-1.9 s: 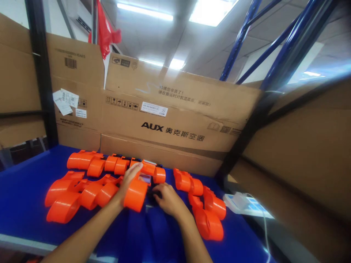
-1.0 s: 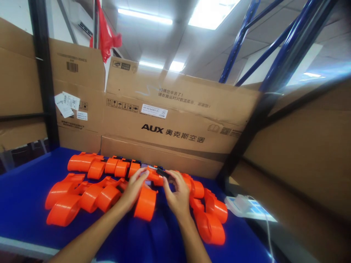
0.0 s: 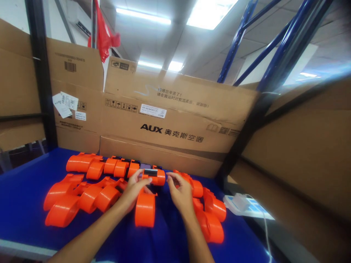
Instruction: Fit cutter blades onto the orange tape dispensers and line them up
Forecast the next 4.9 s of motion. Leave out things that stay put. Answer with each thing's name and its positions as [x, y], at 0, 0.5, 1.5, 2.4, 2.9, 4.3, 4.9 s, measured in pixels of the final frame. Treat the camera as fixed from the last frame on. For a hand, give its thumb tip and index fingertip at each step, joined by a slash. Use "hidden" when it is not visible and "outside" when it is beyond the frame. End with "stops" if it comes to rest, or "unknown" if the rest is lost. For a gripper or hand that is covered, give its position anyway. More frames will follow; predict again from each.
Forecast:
orange tape dispenser: [146, 203] [145, 203] [146, 204] [147, 204] [147, 205] [147, 214] [143, 198]
blue plastic side plate: hidden hidden [170, 179] [161, 176] [158, 175] [157, 183] [141, 167]
left hand: [152, 177]/[149, 172] [153, 177]/[149, 170] [152, 176]/[149, 171] [153, 176]/[150, 170] [152, 176]/[149, 172] [157, 181]/[158, 176] [142, 165]/[151, 167]
right hand: [168, 178]/[165, 174] [167, 194]/[167, 190] [167, 178]/[171, 171] [161, 181]/[163, 178] [161, 183]/[158, 175] [165, 177]/[161, 176] [164, 201]/[160, 201]

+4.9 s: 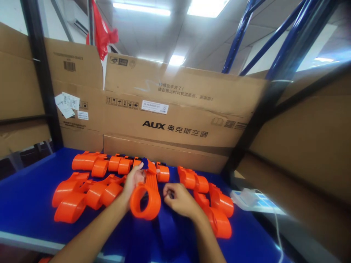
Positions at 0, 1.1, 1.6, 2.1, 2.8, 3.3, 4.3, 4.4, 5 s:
orange tape dispenser: [148, 194] [164, 195] [170, 188] [169, 187] [152, 171] [154, 171] [156, 185] [154, 177] [181, 166]
blue plastic side plate: [144, 164] [149, 170] [153, 172] [155, 175] hidden hidden hidden hidden hidden
blue plastic side plate: hidden [165, 168] [174, 168] [169, 172] [165, 180] [163, 179] [152, 166] [146, 166] hidden
left hand: [145, 161]/[154, 164] [149, 170]/[155, 166] [153, 175]/[152, 165] [156, 178]/[153, 165] [154, 175]/[151, 158] [154, 172]/[148, 162] [146, 165]/[146, 166] [142, 162]/[142, 166] [147, 167]/[149, 164]
right hand: [169, 197]/[165, 197] [170, 175]/[168, 168] [181, 175]/[178, 165] [173, 179]/[171, 169] [163, 187]/[167, 168] [162, 187]/[166, 168] [168, 187]/[166, 167] [159, 195]/[165, 170] [183, 169]/[186, 168]

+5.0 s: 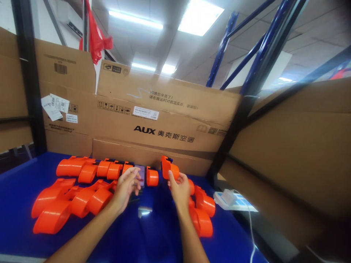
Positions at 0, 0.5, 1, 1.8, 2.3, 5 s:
orange tape dispenser: [170, 169] [164, 175] stops
orange tape dispenser: [175, 179] [175, 179] [175, 179] [176, 180] [174, 176] [131, 188]
left hand: [137, 170]/[139, 168] [137, 171]/[140, 170] [138, 172]/[140, 171] [142, 175]/[144, 176] [140, 172]/[142, 174] [134, 170]/[132, 175]
right hand: [171, 172]/[174, 171] [165, 174]/[171, 173] [166, 178]/[169, 174] [172, 184]/[176, 175] [174, 179]/[180, 172] [146, 200]/[145, 204]

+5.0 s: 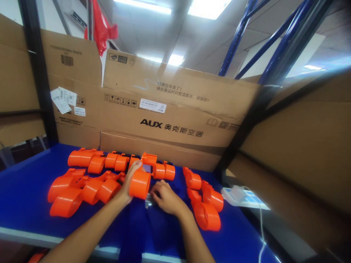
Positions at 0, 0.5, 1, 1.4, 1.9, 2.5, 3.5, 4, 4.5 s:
orange tape dispenser: [141, 180] [142, 180] [142, 187] [143, 192] [148, 197] [147, 197] [148, 193] [146, 195] [133, 180]
metal cutter blade: hidden [152, 193] [162, 171] [165, 169] [166, 169] [164, 170] [159, 167] [155, 167] [144, 155]
right hand: [153, 192]/[152, 196] [151, 189]/[154, 192] [167, 171]/[166, 167] [170, 170]/[169, 166] [171, 170]/[171, 167] [170, 171]/[168, 168] [167, 172]/[165, 169] [164, 173]/[161, 172] [152, 185]/[146, 179]

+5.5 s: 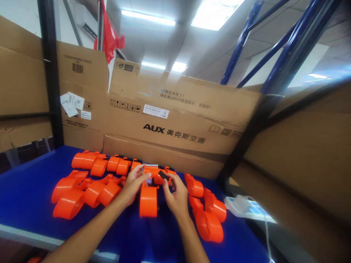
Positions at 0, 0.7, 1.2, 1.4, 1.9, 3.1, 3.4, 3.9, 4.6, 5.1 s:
orange tape dispenser: [149, 196] [150, 207] [144, 204] [145, 204] [145, 205] [149, 208] stops
metal cutter blade: [151, 166] [154, 173] hidden hidden hidden hidden hidden hidden hidden hidden
black blade cover: [163, 176] [156, 177] [151, 171] [152, 172] [152, 172] [154, 175] stops
blue plastic side plate: hidden hidden hidden hidden [163, 197] [168, 179] [168, 179] [164, 181] stops
left hand: [150, 173]/[147, 165] [156, 183]/[154, 172] [152, 176]/[149, 168] [152, 178]/[149, 169] [152, 177]/[149, 170] [156, 181]/[152, 172] stops
right hand: [166, 180]/[165, 173] [162, 183]/[160, 174] [164, 198]/[161, 191] [165, 208]/[161, 197] [164, 199]/[160, 195] [168, 179]/[170, 177] [168, 179]/[170, 175] [163, 184]/[167, 186] [163, 186]/[163, 190] [163, 187]/[162, 179]

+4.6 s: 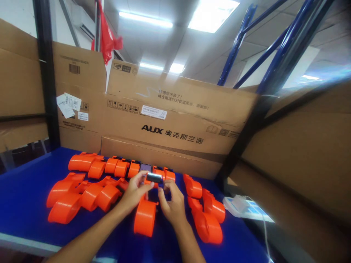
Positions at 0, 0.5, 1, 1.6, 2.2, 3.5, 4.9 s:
orange tape dispenser: [145, 211] [146, 210] [146, 208] [158, 215] [157, 218] [139, 200] [154, 198]
blue plastic side plate: [162, 183] [162, 181] [158, 177] [165, 182] [161, 182] [135, 167] [146, 174]
left hand: [154, 183]/[152, 174] [153, 181]/[150, 172] [153, 179]/[151, 171] [156, 184]/[153, 169] [159, 185]/[156, 173] [136, 164]/[140, 166] [148, 174]/[148, 171]
right hand: [161, 188]/[162, 191] [162, 189]/[160, 180] [166, 183]/[164, 174] [169, 180]/[165, 175] [163, 182]/[163, 177] [162, 211]/[166, 217] [161, 187]/[161, 174]

